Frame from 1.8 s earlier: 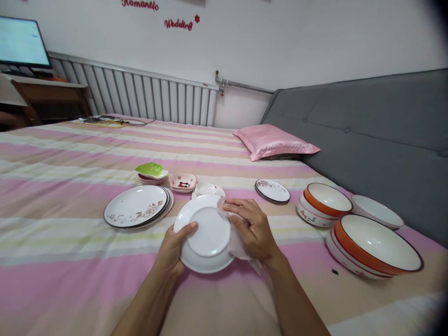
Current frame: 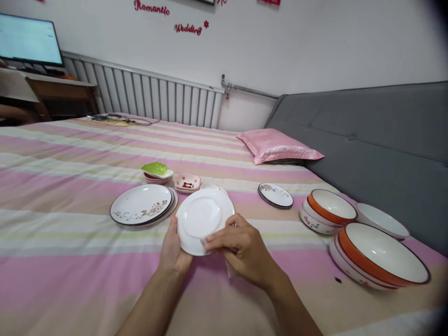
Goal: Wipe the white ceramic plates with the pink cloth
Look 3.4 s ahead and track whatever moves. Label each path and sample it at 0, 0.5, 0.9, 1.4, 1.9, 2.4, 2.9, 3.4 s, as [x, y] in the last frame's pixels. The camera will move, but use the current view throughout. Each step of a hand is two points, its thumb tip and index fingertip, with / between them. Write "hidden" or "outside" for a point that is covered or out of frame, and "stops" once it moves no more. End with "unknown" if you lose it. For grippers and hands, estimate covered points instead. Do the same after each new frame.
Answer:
white floral ceramic plate with dark rim: [204, 220] [216, 219] [221, 235] [224, 237] [222, 241] [221, 241] [217, 240] [222, 241]
pink cloth: [227, 259] [214, 258] [216, 247] [237, 243] [216, 244] [218, 248] [225, 241] [214, 249]
left hand: [179, 215]/[192, 207] [192, 216]/[210, 219] [207, 221]/[219, 223] [204, 218]/[216, 212] [205, 222]/[216, 219] [198, 220]/[215, 219] [200, 219]/[217, 214] [201, 221]/[213, 221]
right hand: [219, 243]/[204, 250] [212, 243]/[194, 251] [221, 227]/[208, 224] [242, 211]/[237, 201] [219, 228]/[208, 221] [218, 227]/[209, 220] [227, 219]/[225, 209] [211, 232]/[204, 226]

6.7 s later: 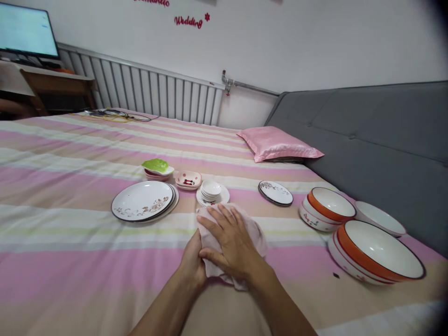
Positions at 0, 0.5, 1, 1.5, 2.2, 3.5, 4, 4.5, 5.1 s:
white floral ceramic plate with dark rim: [225, 241] [229, 246] [211, 222] [230, 217] [230, 230] [216, 209] [221, 213] [211, 208] [221, 230]
pink cloth: [227, 245] [239, 251] [227, 245] [244, 234] [249, 230] [235, 228] [236, 236] [222, 247] [242, 249]
left hand: [211, 220]/[221, 216] [215, 220]/[226, 218] [184, 211]/[198, 203] [214, 218]/[222, 224] [235, 244]/[228, 219] [221, 230]/[216, 209] [225, 235]/[221, 214] [223, 230]/[221, 217] [218, 224]/[210, 213]
right hand: [200, 251]/[198, 219] [238, 212]/[230, 202] [240, 209]/[234, 211] [254, 204]/[244, 203] [271, 199]/[259, 188] [241, 211]/[261, 187] [241, 211]/[247, 201] [229, 215]/[231, 210] [236, 225]/[236, 215]

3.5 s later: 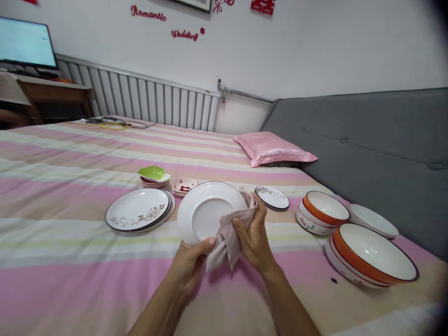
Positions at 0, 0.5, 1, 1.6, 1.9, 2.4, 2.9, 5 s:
white floral ceramic plate with dark rim: [212, 217] [216, 221] [207, 216] [216, 238] [212, 231] [206, 218] [217, 239] [224, 252]
pink cloth: [231, 235] [232, 244] [218, 256] [238, 257] [229, 251] [215, 253] [240, 256] [225, 216]
left hand: [217, 238]/[212, 217] [221, 243]/[217, 221] [219, 238]/[217, 225] [214, 233]/[207, 221] [204, 227]/[197, 216] [196, 224]/[202, 220] [216, 237]/[210, 221] [207, 231]/[220, 228]
right hand: [237, 218]/[256, 193] [236, 218]/[243, 208] [224, 223]/[227, 217] [231, 233]/[232, 222] [226, 225]/[231, 219] [213, 233]/[211, 228] [237, 233]/[232, 223] [226, 225]/[224, 202]

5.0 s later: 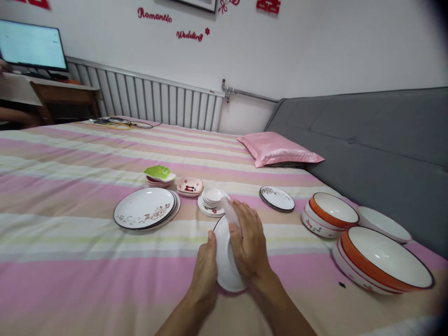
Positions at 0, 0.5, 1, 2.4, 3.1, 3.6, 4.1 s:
white floral ceramic plate with dark rim: [230, 252] [206, 230] hidden [217, 235] [208, 218] [227, 242] [219, 238]
pink cloth: [232, 217] [217, 217] [207, 232] [240, 250] [233, 245] [259, 247] hidden
left hand: [214, 230]/[226, 228] [178, 219]/[195, 210] unknown
right hand: [232, 225]/[230, 202] [222, 232]/[217, 209] [202, 254]/[192, 229] [248, 215]/[238, 215] [241, 215]/[232, 209] [255, 209]/[242, 208] unknown

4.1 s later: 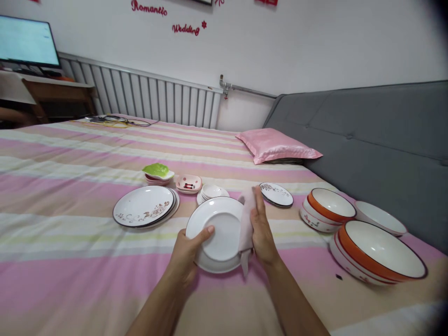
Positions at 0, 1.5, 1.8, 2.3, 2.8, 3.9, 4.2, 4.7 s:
white floral ceramic plate with dark rim: [218, 234] [217, 235] [211, 227] [200, 215] [228, 241] [202, 215] [214, 213] [223, 235]
pink cloth: hidden [246, 240] [235, 240] [217, 244] [255, 241] [216, 242] [233, 236] [249, 239]
left hand: [214, 227]/[212, 222] [210, 226]/[210, 220] [199, 219]/[198, 211] [189, 215]/[189, 210] [215, 228]/[218, 221] [191, 216]/[186, 206] [205, 220]/[199, 207] [218, 231]/[213, 215]

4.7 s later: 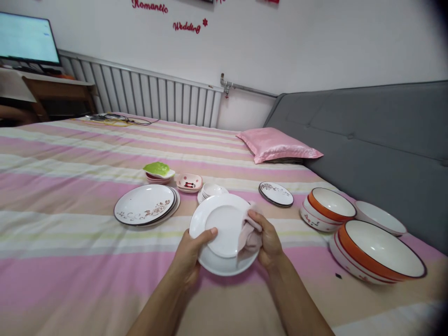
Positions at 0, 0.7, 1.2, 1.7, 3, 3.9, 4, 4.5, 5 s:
white floral ceramic plate with dark rim: [224, 233] [223, 217] [208, 265] [201, 318] [199, 308] [198, 311] [199, 309] [198, 311] [195, 308]
pink cloth: [249, 237] [248, 233] [225, 274] outside outside [182, 300] [177, 311] outside [212, 295]
left hand: [219, 229]/[214, 214] [215, 224]/[211, 213] [191, 210]/[207, 220] [174, 295]/[174, 269] [161, 312]/[162, 275] [163, 315]/[163, 275] [163, 312]/[161, 275] [161, 314]/[161, 275] [166, 312]/[158, 276]
right hand: [248, 211]/[240, 211] [250, 216]/[246, 211] [224, 287]/[225, 285] outside outside/[177, 306] [167, 301]/[178, 259] [161, 317]/[169, 269] outside/[192, 307] [204, 286]/[222, 255]

